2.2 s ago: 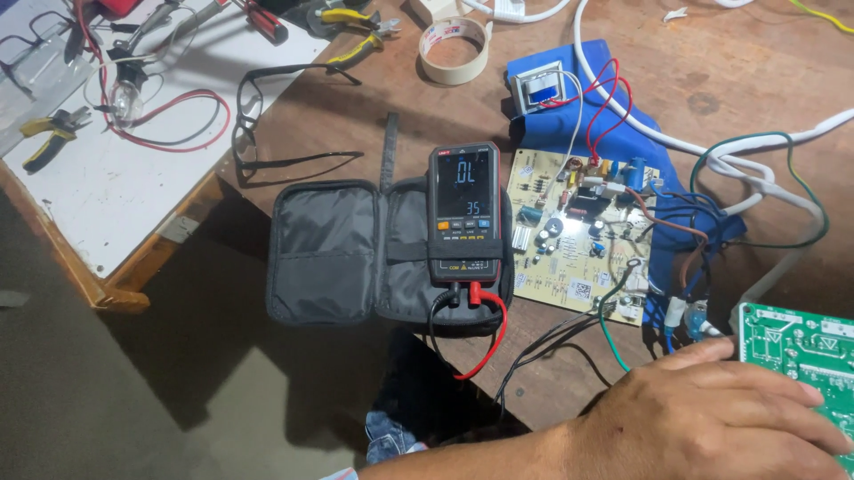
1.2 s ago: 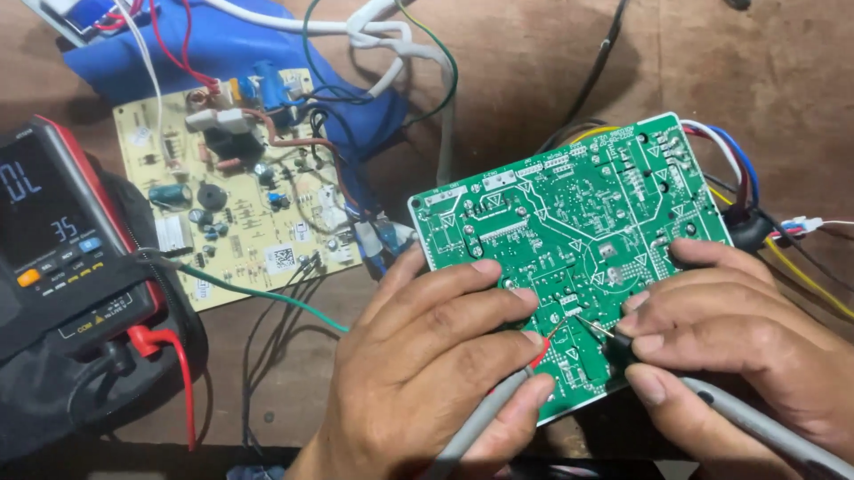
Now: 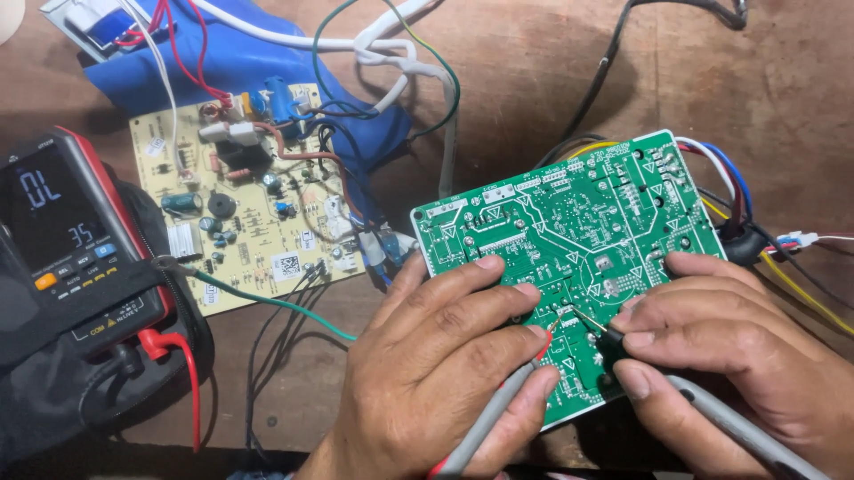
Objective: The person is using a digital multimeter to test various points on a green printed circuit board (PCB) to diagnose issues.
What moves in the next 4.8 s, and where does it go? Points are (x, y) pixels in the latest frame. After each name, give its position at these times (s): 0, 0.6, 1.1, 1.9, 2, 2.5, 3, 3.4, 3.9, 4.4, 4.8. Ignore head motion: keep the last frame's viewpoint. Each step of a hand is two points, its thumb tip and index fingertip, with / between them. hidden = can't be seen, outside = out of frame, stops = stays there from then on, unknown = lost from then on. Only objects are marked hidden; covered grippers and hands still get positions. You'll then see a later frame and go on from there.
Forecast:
gray test probe with red tip: (496, 405) (471, 436) (479, 430) (478, 435) (478, 434) (482, 430) (481, 431) (480, 432) (486, 440) (495, 433) (497, 431)
gray test probe with black tip: (721, 413) (743, 433) (743, 436) (740, 435) (739, 433) (737, 432) (732, 432) (744, 430) (758, 434) (749, 429) (747, 425)
left hand: (553, 365)/(541, 340) (551, 364)/(538, 343) (553, 364)/(540, 343) (556, 362)/(542, 341) (556, 361)/(543, 341) (556, 358)/(544, 341) (555, 357)/(544, 340) (555, 358)/(543, 342) (566, 371)/(552, 350) (575, 374)/(560, 352) (577, 372)/(563, 350)
right hand: (623, 370)/(639, 345) (626, 360)/(638, 353) (624, 367)/(636, 359) (625, 366)/(637, 357) (625, 366)/(638, 356) (624, 363)/(638, 353) (617, 363)/(635, 355) (636, 367)/(647, 358) (644, 354)/(659, 351) (633, 348)/(646, 343) (630, 340)/(644, 334)

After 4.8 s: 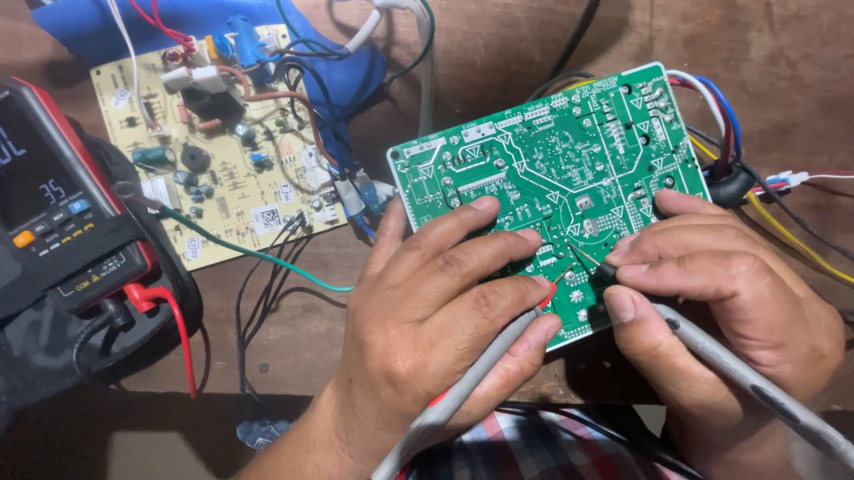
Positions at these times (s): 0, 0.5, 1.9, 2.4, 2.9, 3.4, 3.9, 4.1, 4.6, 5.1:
gray test probe with red tip: (476, 373) (476, 373) hidden hidden (501, 378) (499, 369) (489, 364) (490, 364) (490, 368) (487, 374)
gray test probe with black tip: (721, 359) (718, 361) hidden hidden (707, 330) (721, 367) (713, 371) (709, 370) stops
left hand: (556, 315)/(542, 294) (556, 313)/(543, 290) (529, 288)/(538, 273) (532, 262)/(539, 243) (564, 310)/(539, 302) (568, 317)/(552, 297) (549, 310)/(537, 289) (548, 311)/(535, 290) (544, 318)/(533, 300) (539, 322)/(524, 305)

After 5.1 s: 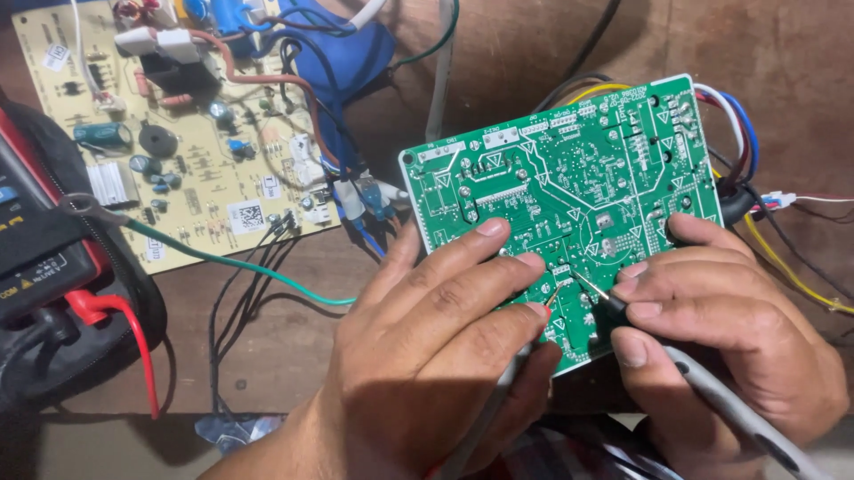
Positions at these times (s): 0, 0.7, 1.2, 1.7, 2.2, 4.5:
gray test probe with black tip: (718, 395) (720, 397) (715, 398) (711, 396) (709, 390) (702, 365)
right hand: (627, 323)/(642, 317) (635, 329)/(655, 314) (624, 328)/(643, 316) (617, 328)/(631, 316) (606, 317)/(629, 313) (625, 324)/(645, 305)

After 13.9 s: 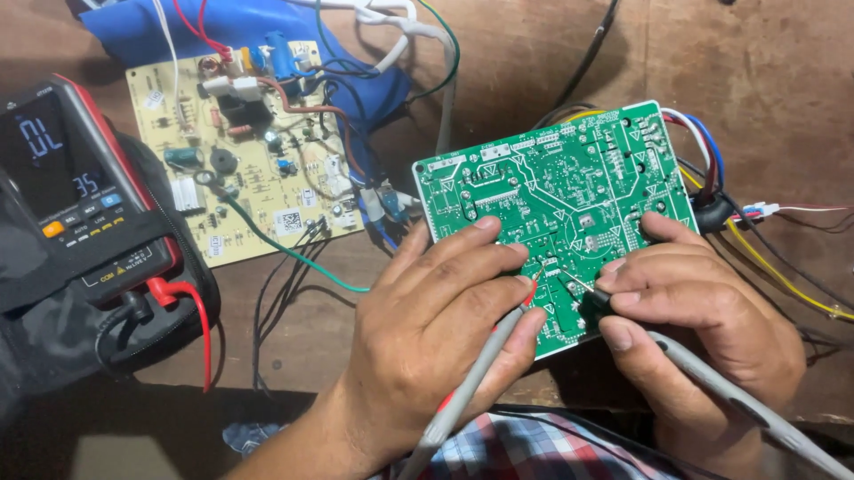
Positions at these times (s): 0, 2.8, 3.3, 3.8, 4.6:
gray test probe with red tip: (474, 376) (448, 372) (429, 386) (427, 395) (437, 392)
gray test probe with black tip: (709, 377) (680, 343) (731, 390) (731, 394) (690, 386)
left hand: (543, 307)/(529, 293) (529, 311)/(508, 306) (522, 322)/(515, 304) (525, 325)/(515, 312) (516, 327)/(506, 318)
right hand: (610, 320)/(619, 309) (602, 310)/(617, 294) (627, 328)/(641, 321) (641, 353)/(642, 322) (599, 346)/(608, 329)

